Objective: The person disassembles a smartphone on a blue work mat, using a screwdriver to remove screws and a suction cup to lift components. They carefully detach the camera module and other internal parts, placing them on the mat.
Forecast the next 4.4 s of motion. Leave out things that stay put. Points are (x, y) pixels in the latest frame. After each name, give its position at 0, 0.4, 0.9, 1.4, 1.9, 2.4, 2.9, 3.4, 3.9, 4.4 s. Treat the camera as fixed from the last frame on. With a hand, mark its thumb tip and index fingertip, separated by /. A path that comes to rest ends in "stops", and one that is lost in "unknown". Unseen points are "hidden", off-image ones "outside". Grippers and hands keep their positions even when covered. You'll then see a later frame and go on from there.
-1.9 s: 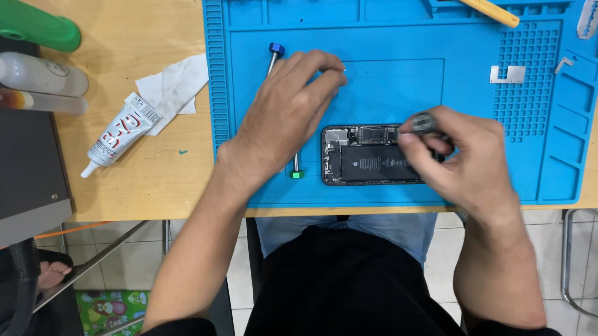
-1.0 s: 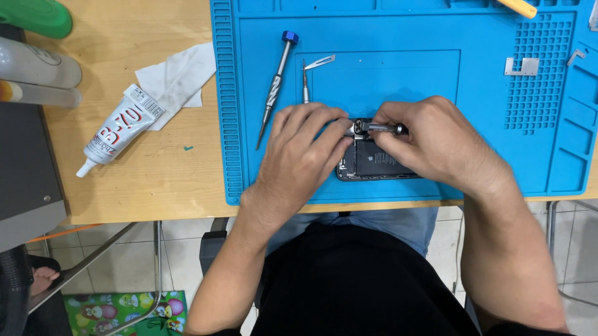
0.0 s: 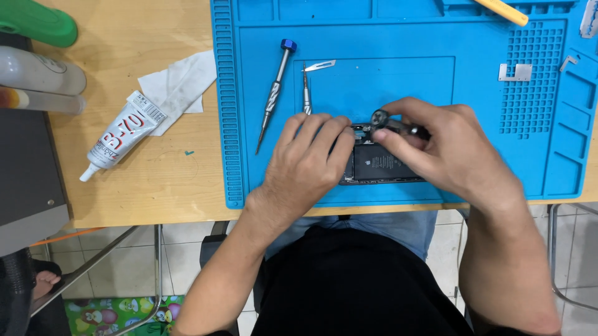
opened smartphone: (383, 161) (395, 153) (395, 153) (395, 153) (380, 159) (378, 164) (383, 164) (392, 159) (393, 158) (384, 152)
black-capped screwdriver: (400, 126) (503, 135) (492, 151) (504, 150) stops
small metal shield plate: (343, 114) (340, 99) (335, 96) stops
gray opening pick: hidden hidden (289, 169) (345, 202) (370, 116) (360, 118) (359, 113) (355, 116) (367, 109) (381, 116)
left hand: (344, 124)/(348, 129) (312, 88)/(326, 93) (286, 163)/(287, 153) (337, 203)/(336, 199) (337, 168)/(334, 157) (337, 172)/(334, 163) (346, 168)/(339, 158) (362, 171)/(341, 142) (346, 150)/(339, 128) (333, 125)/(335, 120)
right hand: (380, 137)/(382, 122) (496, 132)/(498, 130) (477, 151)/(484, 145) (352, 209)/(352, 194) (376, 117)/(379, 115) (364, 124)/(371, 121) (360, 117)/(363, 116) (359, 117)/(359, 117) (371, 108)/(368, 105) (385, 119)/(387, 115)

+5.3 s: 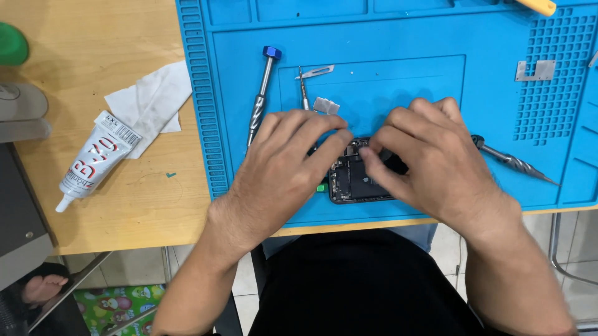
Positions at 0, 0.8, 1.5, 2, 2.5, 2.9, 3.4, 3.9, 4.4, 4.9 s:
opened smartphone: (363, 175) (370, 178) (386, 165) stops
dual-lens camera module: (353, 147) (356, 150) (416, 41) (416, 75) (426, 71) stops
small front camera assembly with flex cables: hidden hidden hidden hidden outside outside (592, 122) (388, 193) (318, 199) (318, 198)
left hand: (332, 136)/(347, 133) (346, 157)/(342, 142) (324, 135)/(316, 117) (300, 166)/(292, 146) (405, 215)/(408, 203) (263, 183)/(256, 174) (268, 185)/(260, 171) (264, 191)/(249, 176) (267, 187)/(260, 175) (269, 187)/(262, 175)
right hand: (360, 149)/(382, 153) (364, 145)/(385, 158) (439, 40)/(462, 52) (453, 87)/(453, 86) (487, 204)/(515, 180) outside unknown

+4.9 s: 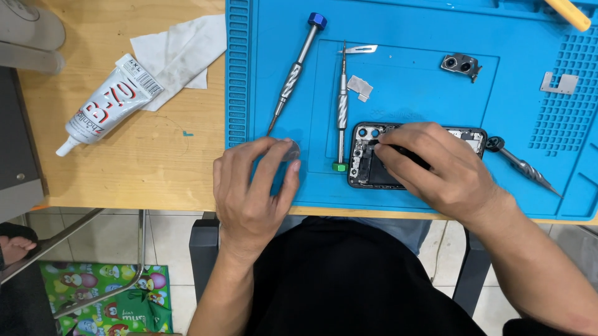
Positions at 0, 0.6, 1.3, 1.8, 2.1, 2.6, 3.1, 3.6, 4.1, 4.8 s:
left hand: (294, 156)/(289, 143) (294, 155)/(289, 144) (302, 162)/(297, 150) (331, 165)/(344, 162) (335, 156)/(357, 155) (353, 157)/(359, 156) (350, 154)/(358, 153) (323, 146)/(341, 148) (302, 165)/(327, 157) (308, 167)/(329, 157)
right hand: (381, 152)/(384, 147) (381, 147)/(377, 139) (376, 152)/(379, 142) (378, 178)/(372, 165) (384, 173)/(374, 160) (383, 170)/(371, 158) (381, 182)/(373, 169) (378, 175)/(366, 156) (376, 172)/(365, 155) (397, 172)/(378, 155)

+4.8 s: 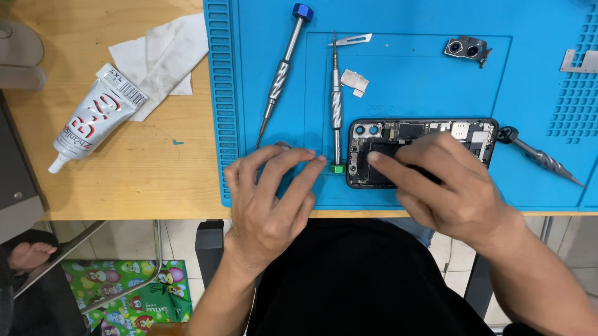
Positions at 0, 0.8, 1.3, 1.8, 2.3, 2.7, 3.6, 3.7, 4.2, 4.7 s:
opened smartphone: (419, 142) (413, 153) (408, 152) (408, 153) (405, 153) (407, 153) (418, 150) (417, 149) (405, 153) (420, 142)
left hand: (300, 172)/(322, 160) (370, 150)/(384, 146) (377, 146)/(389, 143) (382, 146)/(388, 145) (385, 162)/(382, 146) (370, 144)/(381, 145) (372, 153)/(380, 137) (374, 159)/(379, 136) (384, 169)/(363, 141) (390, 140)/(387, 125)
right hand: (397, 172)/(375, 155) (413, 150)/(414, 136) (408, 140)/(414, 135) (408, 142)/(413, 137) (407, 143)/(410, 137) (409, 148)/(409, 136) (413, 163)/(412, 143) (413, 161)/(410, 141) (410, 152)/(409, 128) (407, 158)/(392, 137)

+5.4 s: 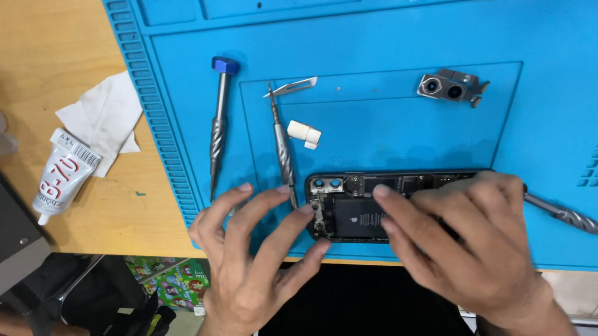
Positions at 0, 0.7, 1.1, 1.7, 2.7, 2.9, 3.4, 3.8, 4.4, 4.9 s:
opened smartphone: (378, 207) (348, 214) (348, 214) (348, 213) (374, 205) (373, 206) (369, 215) (390, 216) (385, 208) (383, 210)
left hand: (325, 237)/(310, 210) (315, 232)/(302, 211) (313, 230)/(301, 210) (311, 223)/(295, 207) (307, 225)/(289, 195) (304, 223)/(295, 195) (306, 244)/(290, 207) (334, 242)/(333, 208) (331, 246)/(333, 210) (326, 246)/(329, 210)
right hand: (383, 222)/(375, 194) (351, 191)/(348, 184) (352, 193)/(353, 182) (351, 191)/(354, 180) (334, 225)/(318, 215) (330, 226)/(317, 214) (342, 240)/(320, 223) (421, 205)/(400, 196) (388, 221)/(372, 196) (389, 217)/(372, 193)

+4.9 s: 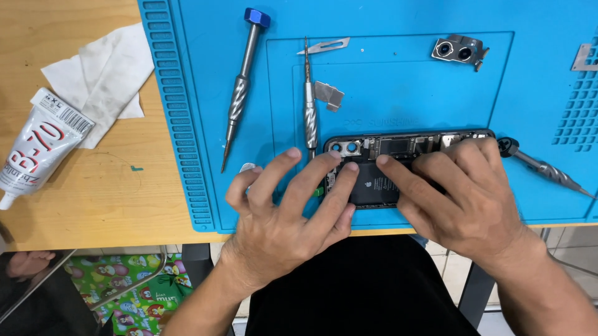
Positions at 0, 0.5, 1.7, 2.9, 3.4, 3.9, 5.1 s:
opened smartphone: (400, 168) (399, 169) (397, 168) (395, 170) (388, 171) (393, 185) (380, 311)
left hand: (352, 202)/(350, 169) (350, 200)/(349, 168) (352, 205)/(345, 169) (331, 212)/(334, 175) (310, 211)/(313, 180) (307, 254)/(304, 230) (347, 295)/(354, 280)
right hand: (400, 180)/(383, 159) (399, 184)/(383, 158) (399, 177)/(374, 152) (394, 176)/(372, 150) (403, 167)/(374, 146) (380, 219)/(393, 138) (381, 308)/(395, 250)

